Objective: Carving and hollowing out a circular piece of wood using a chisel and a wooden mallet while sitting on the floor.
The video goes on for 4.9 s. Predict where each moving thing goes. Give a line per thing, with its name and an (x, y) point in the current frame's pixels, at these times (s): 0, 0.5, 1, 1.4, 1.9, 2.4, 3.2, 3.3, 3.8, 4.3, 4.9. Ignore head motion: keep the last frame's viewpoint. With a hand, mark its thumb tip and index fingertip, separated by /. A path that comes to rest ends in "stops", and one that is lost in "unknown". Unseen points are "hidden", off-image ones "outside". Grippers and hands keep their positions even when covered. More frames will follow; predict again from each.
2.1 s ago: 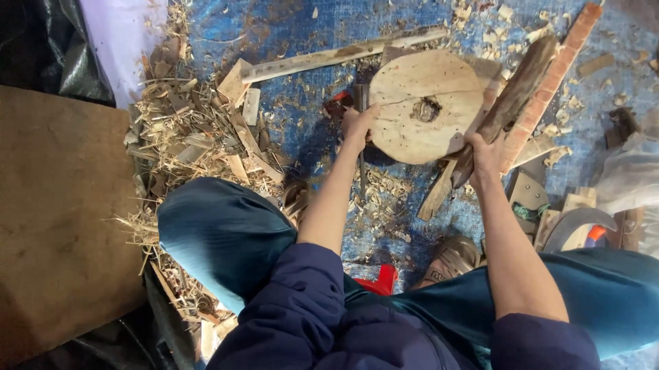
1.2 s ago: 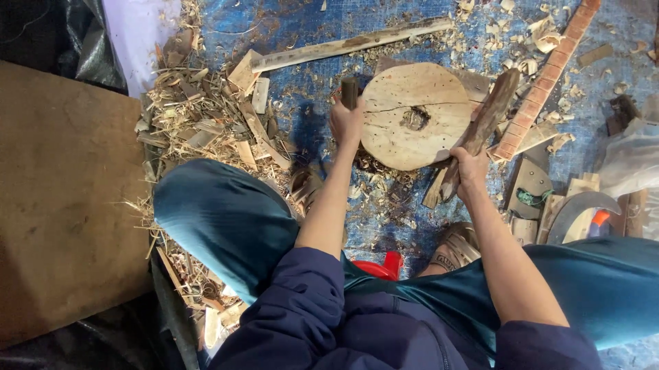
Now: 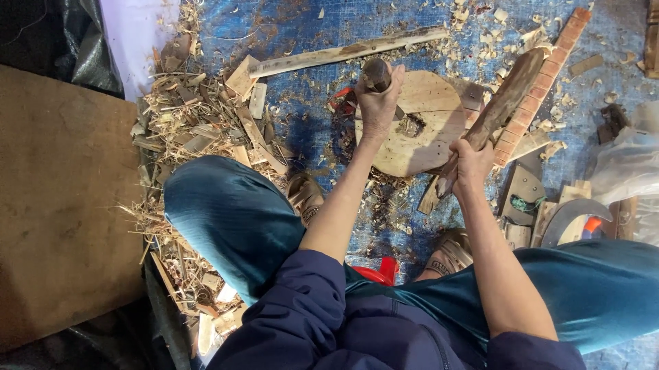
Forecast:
wood-handled chisel: (384, 90) (403, 91) (397, 97) (391, 92) (401, 98) (399, 94) (394, 95) (380, 92) (393, 95) (388, 92) (396, 93)
wooden club mallet: (495, 115) (485, 96) (424, 94) (544, 87) (487, 82) (478, 79) (454, 75) (485, 79) (469, 80) (470, 78) (483, 79)
left hand: (402, 70)/(397, 74) (426, 77)/(422, 74) (416, 85)/(405, 93) (412, 73)/(405, 77) (417, 86)/(413, 93) (418, 87)/(413, 90) (403, 94)/(402, 89) (400, 75)/(393, 73) (410, 90)/(409, 89) (407, 75)/(403, 86) (418, 79)/(414, 90)
right hand: (456, 147)/(465, 141) (453, 141)/(471, 128) (447, 161)/(460, 136) (507, 127)/(536, 106) (476, 146)/(494, 120) (470, 147)/(492, 116) (462, 153)/(478, 125) (473, 143)/(496, 121) (465, 147)/(482, 119) (472, 155)/(486, 127) (478, 147)/(498, 117)

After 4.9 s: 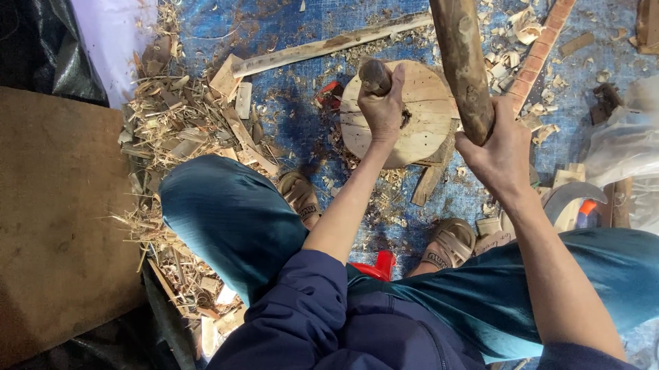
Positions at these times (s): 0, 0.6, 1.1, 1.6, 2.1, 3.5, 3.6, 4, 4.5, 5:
wood-handled chisel: (380, 86) (389, 81) (405, 81) (396, 79) (393, 77) (457, 115) (459, 114) (488, 114) (547, 118) (487, 157)
wooden club mallet: (464, 68) (454, 69) (447, 72) (421, 70) (437, 68) (441, 179) stops
left hand: (401, 71)/(398, 83) (416, 72)/(409, 68) (426, 81)/(421, 79) (416, 83)/(414, 85) (405, 79)/(399, 77) (460, 108)/(457, 109) (442, 119)/(449, 107) (394, 130)/(397, 115) (405, 110)/(409, 107) (410, 110)/(408, 107)
right hand: (463, 136)/(482, 106) (459, 140)/(478, 113) (454, 135)/(472, 110) (456, 141)/(467, 120) (462, 143)/(471, 118) (452, 120)/(474, 102) (462, 117)/(480, 104) (532, 107)/(545, 111) (636, 98)/(621, 93) (466, 111)/(487, 102)

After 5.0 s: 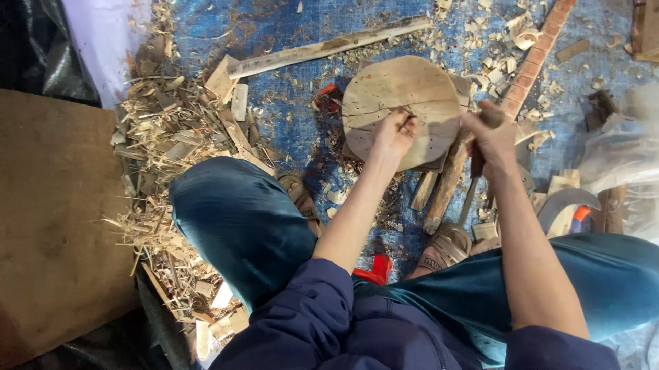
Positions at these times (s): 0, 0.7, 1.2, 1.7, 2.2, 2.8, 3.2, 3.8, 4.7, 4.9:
wood-handled chisel: (479, 159) (470, 151) (462, 161) (459, 160) (450, 146) (495, 113) (464, 110) (448, 100) (438, 86) (422, 87)
left hand: (403, 113)/(402, 110) (408, 113)/(408, 109) (402, 115)/(403, 115) (405, 114)/(395, 119) (405, 111)/(401, 115) (348, 122)/(329, 110) (352, 132)/(342, 122) (357, 134)/(344, 124) (441, 100)/(420, 34) (448, 85)/(431, 38)
right hand: (458, 114)/(478, 105) (448, 127)/(458, 124) (436, 137)/(448, 130) (426, 138)/(441, 134) (434, 138)/(443, 128) (551, 83)/(552, 70) (467, 86)/(502, 65) (456, 76)/(479, 75) (412, 68)/(435, 60) (401, 88)/(421, 46)

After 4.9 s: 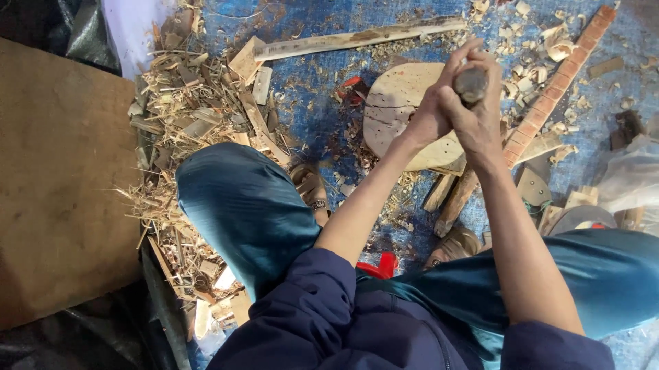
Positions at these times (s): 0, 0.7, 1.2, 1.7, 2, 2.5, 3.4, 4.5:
wood-handled chisel: (461, 92) (436, 87) (447, 78) (450, 88) (450, 84) (443, 86) (449, 83) (426, 96)
wooden club mallet: (460, 193) (469, 177) (525, 128) (508, 87) (498, 73) (490, 75) (495, 62) (588, 101)
left hand: (487, 94)/(477, 42) (466, 80)/(448, 93) (472, 77)/(468, 72) (464, 89)/(467, 69) (469, 91)/(463, 89) (457, 98)/(464, 72) (465, 88)/(463, 81) (454, 86)/(442, 89)
right hand: (441, 92)/(468, 50) (448, 192)/(473, 189) (495, 151)/(531, 129) (512, 154)/(533, 121) (496, 145)/(514, 119) (492, 147)/(509, 130) (483, 138)/(504, 120) (530, 116)/(552, 102)

